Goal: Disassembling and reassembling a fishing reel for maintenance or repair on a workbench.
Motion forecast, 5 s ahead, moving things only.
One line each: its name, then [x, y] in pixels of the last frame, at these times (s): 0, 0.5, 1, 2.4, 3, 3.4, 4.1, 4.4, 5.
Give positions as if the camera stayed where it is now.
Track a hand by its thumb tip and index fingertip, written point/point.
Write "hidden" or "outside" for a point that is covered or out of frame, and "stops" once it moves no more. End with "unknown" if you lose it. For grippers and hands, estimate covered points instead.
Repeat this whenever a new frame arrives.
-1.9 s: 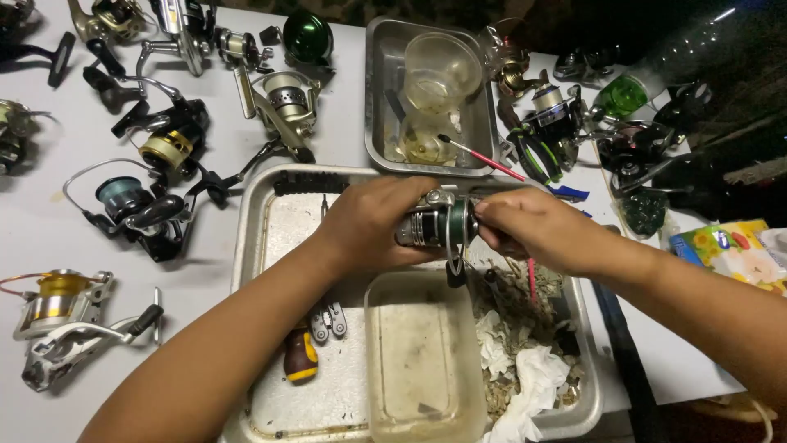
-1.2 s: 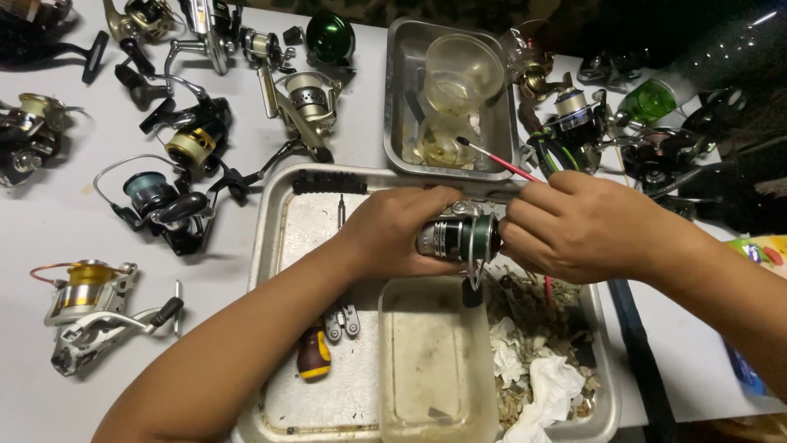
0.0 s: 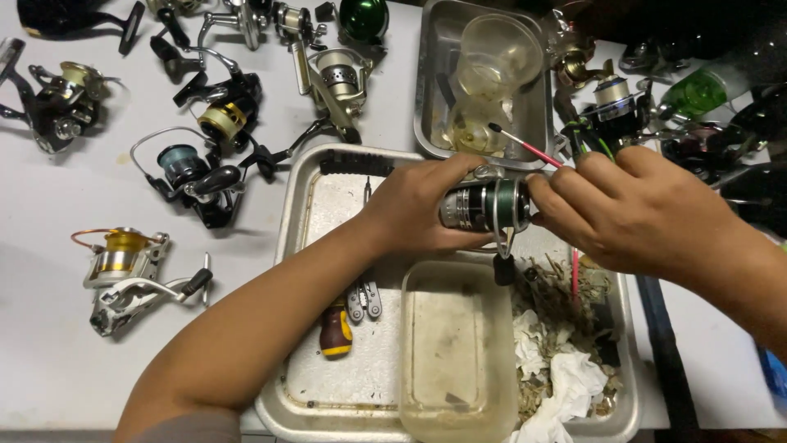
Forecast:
silver spinning reel with dark green line: [486, 207] [494, 220] [491, 208] [494, 225] [484, 214] [487, 195] [490, 188] [459, 156] [479, 183]
left hand: [490, 241]/[490, 165] [495, 249]/[497, 181] [496, 241]/[491, 170] [496, 263]/[502, 184] [485, 255]/[488, 172] [496, 235]/[484, 154] [500, 224]/[486, 147] [428, 139]/[456, 151] [438, 173]/[457, 197]
right hand: [546, 209]/[539, 177] [542, 218]/[557, 228] [542, 206]/[551, 198] [540, 233]/[557, 205] [528, 224]/[550, 215] [536, 183]/[548, 190] [556, 184]/[543, 202] [556, 196]/[546, 151] [603, 184]/[560, 229]

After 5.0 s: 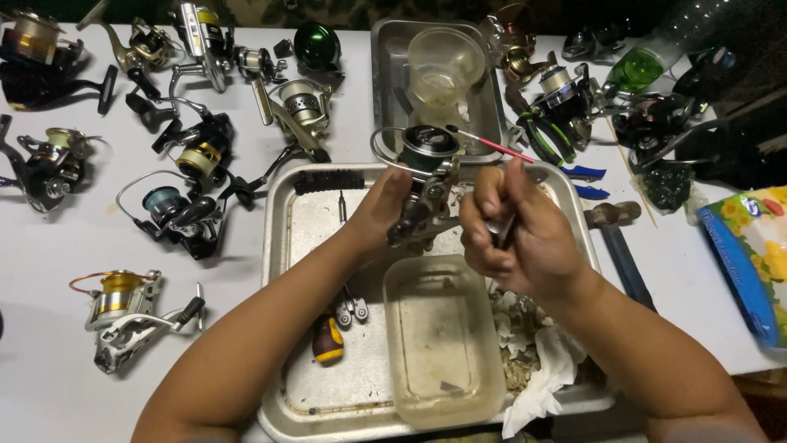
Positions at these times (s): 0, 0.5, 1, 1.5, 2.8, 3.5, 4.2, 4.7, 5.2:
silver spinning reel with dark green line: [427, 178] [543, 159] [631, 173] [715, 142] outside [558, 39] [558, 36] [554, 39] [572, 37]
left hand: [394, 176]/[417, 196] [504, 205]/[506, 159] [480, 218]/[485, 205] [459, 272]/[465, 242] [494, 30]/[468, 71] [469, 97]/[462, 74] [468, 130]/[467, 121] [500, 124]/[515, 101] outside
right hand: [524, 161]/[493, 206] [630, 130]/[614, 194] outside/[757, 231] outside outside/[752, 53] [678, 28]/[655, 104] [672, 15]/[648, 91] [641, 27]/[630, 100] [693, 14]/[668, 95]

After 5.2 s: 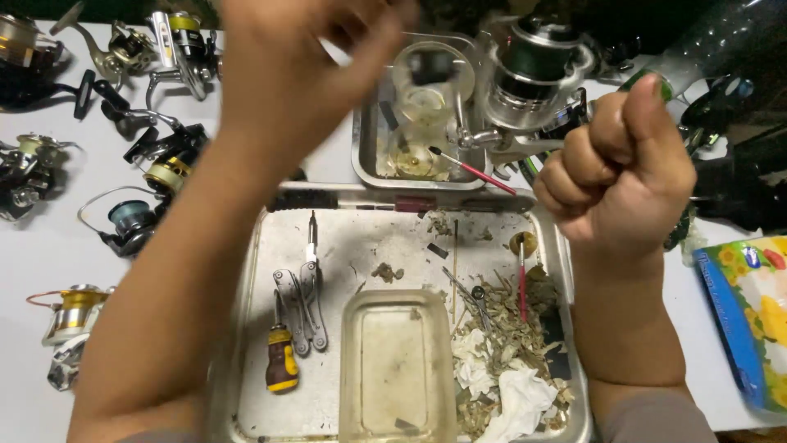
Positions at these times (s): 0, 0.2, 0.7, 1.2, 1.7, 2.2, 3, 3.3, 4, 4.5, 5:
silver spinning reel with dark green line: [526, 92] [556, 83] [605, 78] [607, 80] [617, 88] [615, 92] [618, 94] [606, 106] [613, 112] stops
left hand: [409, 13]/[386, 38] [341, 78]/[334, 76] [347, 216]/[347, 216] [314, 203]/[317, 207] [307, 199]/[312, 204] [309, 199]/[311, 204] [538, 235]/[546, 233] [541, 122]/[547, 103] [515, 95]/[530, 77] [509, 98]/[536, 76] [481, 87]/[507, 64]
right hand: [652, 85]/[629, 164] [714, 80]/[674, 163] outside/[732, 139] outside/[746, 146] outside/[751, 155] outside/[744, 154] outside/[722, 170] [758, 87]/[704, 177] [780, 100]/[719, 187] outside/[732, 189] outside/[736, 198]

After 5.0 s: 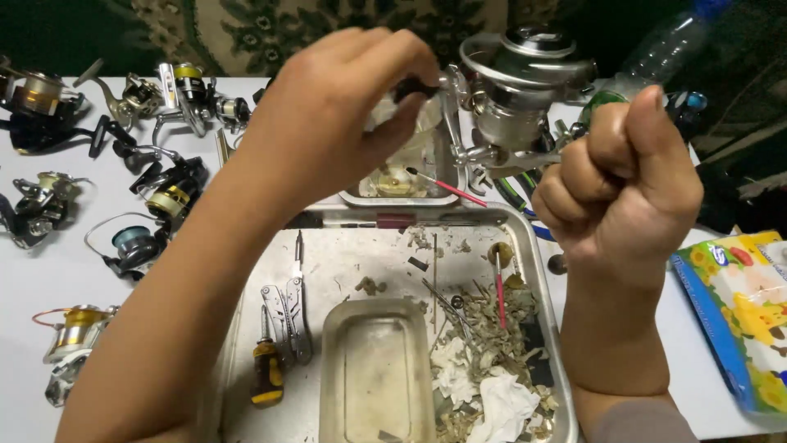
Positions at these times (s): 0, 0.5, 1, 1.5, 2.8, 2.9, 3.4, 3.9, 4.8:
silver spinning reel with dark green line: [514, 108] [538, 89] [528, 101] [533, 108] [501, 143] [496, 144] [452, 181] [446, 187] [441, 187]
left hand: [411, 100]/[422, 78] [310, 327]/[342, 264] [321, 339]/[346, 275] [324, 350]/[346, 282] [432, 154]/[402, 62] [461, 172]/[439, 62] [479, 189]/[475, 159] [458, 189]/[465, 167] [454, 187]/[460, 171]
right hand: [653, 97]/[624, 175] [675, 81]/[644, 161] [673, 85]/[640, 163] [681, 92]/[647, 169] [671, 115]/[638, 199] [657, 124]/[627, 202] [620, 153]/[591, 226] [583, 148]/[569, 215] [575, 152]/[564, 221]

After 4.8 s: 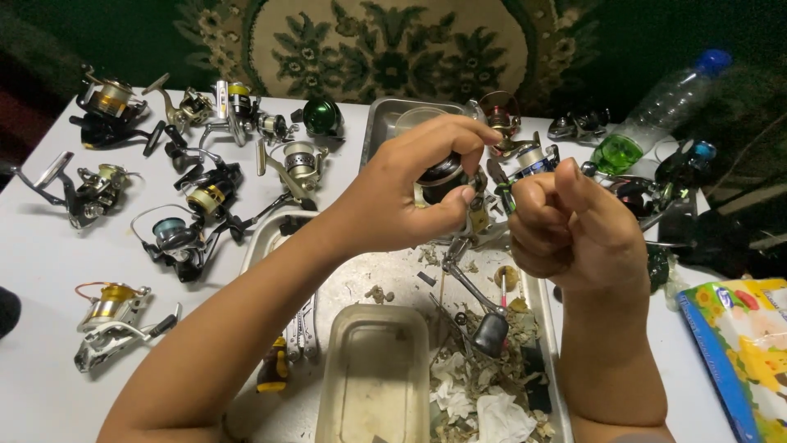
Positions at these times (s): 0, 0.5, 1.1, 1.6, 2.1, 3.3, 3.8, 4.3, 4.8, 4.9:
silver spinning reel with dark green line: [453, 191] [452, 192] [414, 164] [185, 236] outside [53, 287] [69, 274] [58, 269] [65, 265] [65, 265]
left hand: [464, 191]/[470, 178] [461, 188]/[461, 168] [251, 298]/[281, 217] [159, 296]/[207, 212] outside [67, 295]/[73, 287] [66, 274]/[62, 288] [49, 274]/[27, 265] [35, 313]/[8, 295] [15, 343]/outside
right hand: [569, 167]/[560, 230] [577, 165]/[568, 231] [476, 213]/[486, 235] [192, 311]/[234, 281] [132, 361]/[119, 332] [268, 365]/[255, 351] [381, 351]/[359, 325] [486, 359]/[470, 325] [678, 342]/[641, 340] [672, 360]/[649, 348]

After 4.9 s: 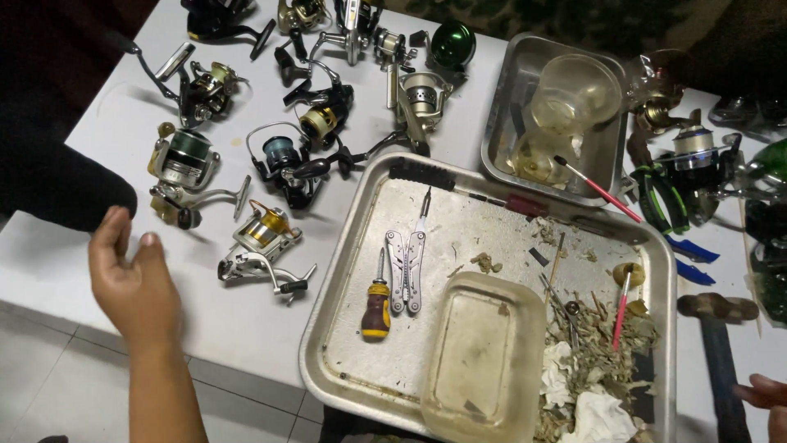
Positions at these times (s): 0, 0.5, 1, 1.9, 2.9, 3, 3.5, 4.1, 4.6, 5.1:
small bronze and black spinning reel: [304, 15] [304, 15] [304, 15] outside [540, 282] [540, 286] [534, 294] [531, 271] [555, 223] [590, 251]
left hand: [148, 241]/[121, 216] [256, 178]/[252, 151] outside outside [541, 238]/[553, 245] [544, 247]/[558, 251] [540, 266]/[554, 264] [530, 254]/[546, 253] [509, 212]/[522, 212] [585, 317]/[588, 252]
right hand: [779, 396]/[750, 376] [691, 353]/[713, 327] [647, 364]/[650, 343] [704, 347]/[713, 318] [605, 285]/[613, 270] [606, 283]/[602, 267] [600, 258]/[567, 253] [593, 286]/[586, 258] [611, 298]/[634, 212] [576, 278]/[590, 223]

